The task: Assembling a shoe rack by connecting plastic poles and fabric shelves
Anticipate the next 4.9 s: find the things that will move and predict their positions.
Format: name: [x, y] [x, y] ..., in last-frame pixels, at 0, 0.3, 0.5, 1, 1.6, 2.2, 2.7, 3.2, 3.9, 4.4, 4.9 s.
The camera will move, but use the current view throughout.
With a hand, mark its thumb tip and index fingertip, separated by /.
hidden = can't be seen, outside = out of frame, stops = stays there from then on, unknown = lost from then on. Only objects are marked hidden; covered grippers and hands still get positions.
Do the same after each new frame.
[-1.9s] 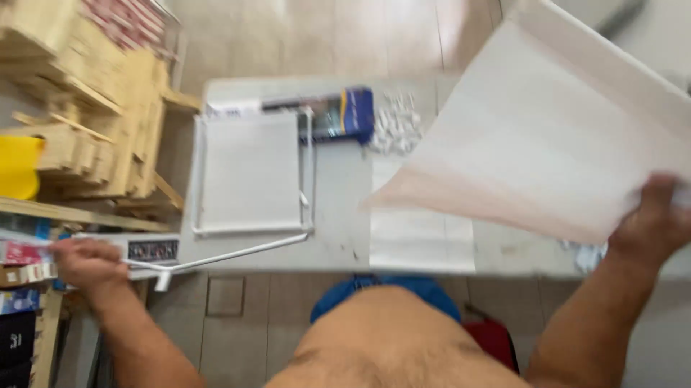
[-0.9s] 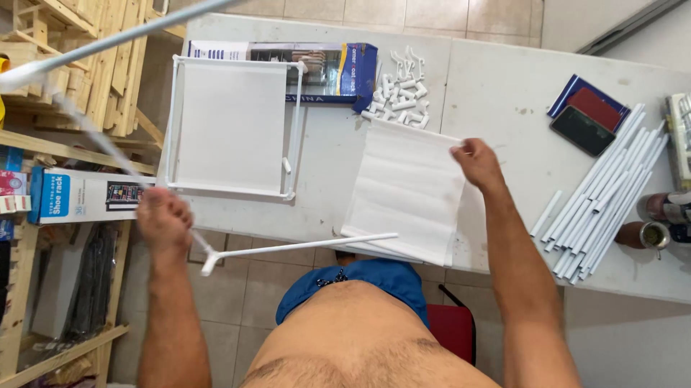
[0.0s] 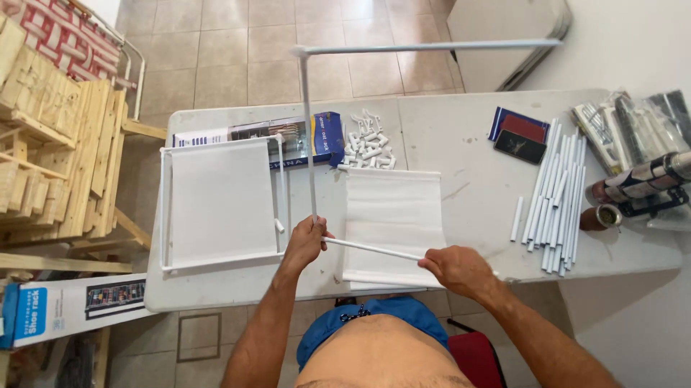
white pole: [383, 251] [506, 258] [592, 279] [577, 221] [596, 210] hidden hidden hidden hidden hidden hidden
white pole: [432, 46] [388, 63] [310, 52] [452, 127] [490, 180] [474, 206] [398, 241] [439, 243] [550, 207] [581, 205] [588, 208]
white pole: [309, 140] [289, 139] [229, 155] [375, 172] [405, 201] [392, 224] [318, 260] [358, 198] hidden hidden hidden
white plastic corner connector: [301, 52] [296, 50] [321, 64] [385, 101] [418, 143] [405, 191] [339, 240] [360, 223] [481, 161] [514, 152] [417, 168]
white plastic corner connector: [322, 239] [293, 250] hidden hidden hidden hidden [300, 279] [355, 184] hidden hidden hidden
left hand: [323, 217]/[329, 233] [292, 213]/[300, 212] [258, 218]/[262, 221] [382, 237]/[383, 251] [408, 253]/[407, 268] [409, 234]/[390, 230] [358, 228]/[350, 215] [382, 211]/[375, 206] [496, 145]/[478, 155] [522, 136]/[509, 143] [426, 161]/[420, 162]
right hand: [422, 261]/[434, 269] [490, 258]/[501, 266] [586, 272]/[586, 279] [577, 218]/[580, 221] [592, 202]/[582, 207] [514, 214]/[514, 232] [429, 251]/[446, 260] [479, 256]/[490, 274] [565, 221]/[586, 231] [621, 223]/[617, 237] [587, 228]/[585, 230]

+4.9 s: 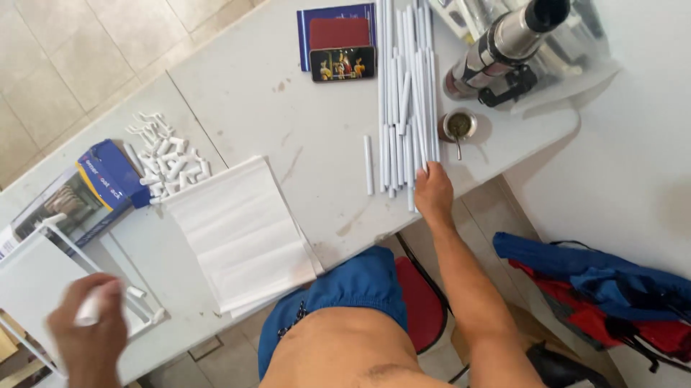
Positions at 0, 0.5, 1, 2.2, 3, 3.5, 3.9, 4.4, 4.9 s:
white pole: [422, 140] [408, 136] hidden hidden hidden hidden hidden hidden hidden
white pole: hidden hidden [113, 354] [70, 379] outside outside outside outside outside
white plastic corner connector: [90, 309] [181, 299] [211, 299] hidden hidden hidden hidden hidden hidden
white plastic corner connector: hidden hidden outside [136, 240] [242, 351] [342, 284] [420, 210] [282, 215] [178, 192]
left hand: [106, 284]/[107, 282] [173, 306]/[167, 266] [209, 301]/[205, 307] outside [225, 364]/[212, 375] outside/[105, 373] outside outside outside
right hand: [422, 170]/[427, 168] [397, 163]/[404, 153] [195, 322]/[196, 299] [129, 238]/[129, 226] [230, 363]/[230, 356] [322, 279]/[310, 264] [438, 177]/[391, 171] [271, 208]/[275, 207] [173, 190]/[177, 188]

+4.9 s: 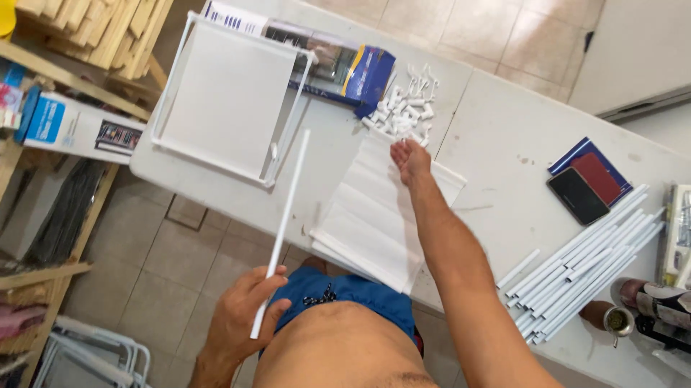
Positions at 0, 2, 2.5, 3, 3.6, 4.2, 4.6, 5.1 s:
white fabric shelf sheet: [227, 99] [227, 99] [227, 99] [226, 82] [188, 169] outside outside outside
white pole frame with corner connectors: [171, 78] [171, 78] [171, 78] [154, 57] [8, 111] outside outside outside
right hand: [407, 139]/[404, 139] [409, 277]/[407, 272] [389, 217]/[394, 215] [321, 254]/[328, 252] [273, 168]/[350, 114] outside outside outside/[35, 307]

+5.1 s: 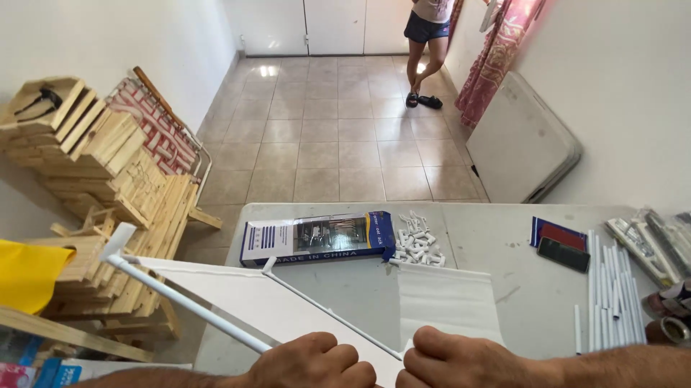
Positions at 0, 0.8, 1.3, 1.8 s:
white fabric shelf sheet: [275, 307] [313, 290] [291, 275] [296, 262]
white pole frame with corner connectors: [194, 304] [198, 296] [194, 291] [244, 251]
left hand: [346, 366]/outside [367, 362]/[344, 366] [350, 334]/[342, 354] [359, 349]/[327, 343]
right hand: [407, 380]/outside [406, 371]/[424, 375] [416, 352]/[441, 357] [420, 332]/[456, 328]

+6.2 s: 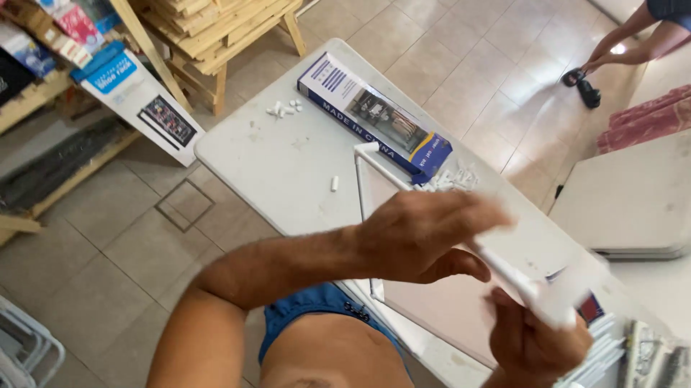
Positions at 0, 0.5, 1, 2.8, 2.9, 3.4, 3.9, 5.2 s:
white fabric shelf sheet: [437, 296] [329, 166] [299, 212] [301, 171] [305, 113] [325, 150] [289, 159] [410, 212]
white pole frame with corner connectors: [365, 210] [298, 118] [261, 208] [180, 163] [183, 99] [223, 90] [246, 183] [378, 188]
left hand: [496, 285]/[508, 227] [461, 279]/[424, 287] [245, 149]/[243, 151] [368, 112]/[368, 43] [373, 247]/[351, 192] [349, 225]/[331, 240] [185, 122]/[162, 140] [362, 308]/[363, 284]
right hand: [507, 283]/[512, 300] [433, 325]/[480, 318] [545, 345]/[532, 342] [393, 211]/[405, 217] [384, 189]/[401, 199] [389, 250]/[410, 275] [446, 309]/[448, 307] [437, 215]/[433, 207]

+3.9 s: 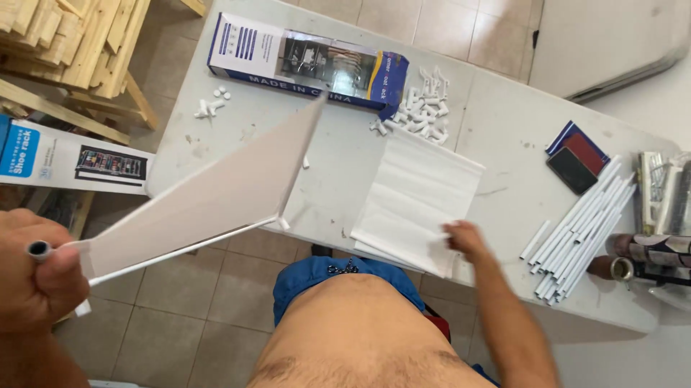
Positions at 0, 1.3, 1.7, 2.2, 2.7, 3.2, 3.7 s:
white fabric shelf sheet: [216, 199] [364, 205] [453, 147] [399, 171] [446, 186] [547, 174] [419, 209]
white pole frame with corner connectors: [184, 251] [319, 196] [326, 106] [314, 115] [181, 122] [98, 193] [95, 168]
left hand: [67, 242]/[63, 263] [349, 347]/[345, 307] [325, 165]/[325, 155] [298, 173]/[304, 184] [189, 153]/[197, 166] [85, 180]/[100, 185] [105, 179]/[127, 181]
right hand: [453, 227]/[454, 223] [395, 186]/[388, 180] [494, 232]/[514, 222] [443, 223]/[471, 212] [498, 222]/[502, 223] [502, 227]/[510, 230] [456, 235]/[456, 228]

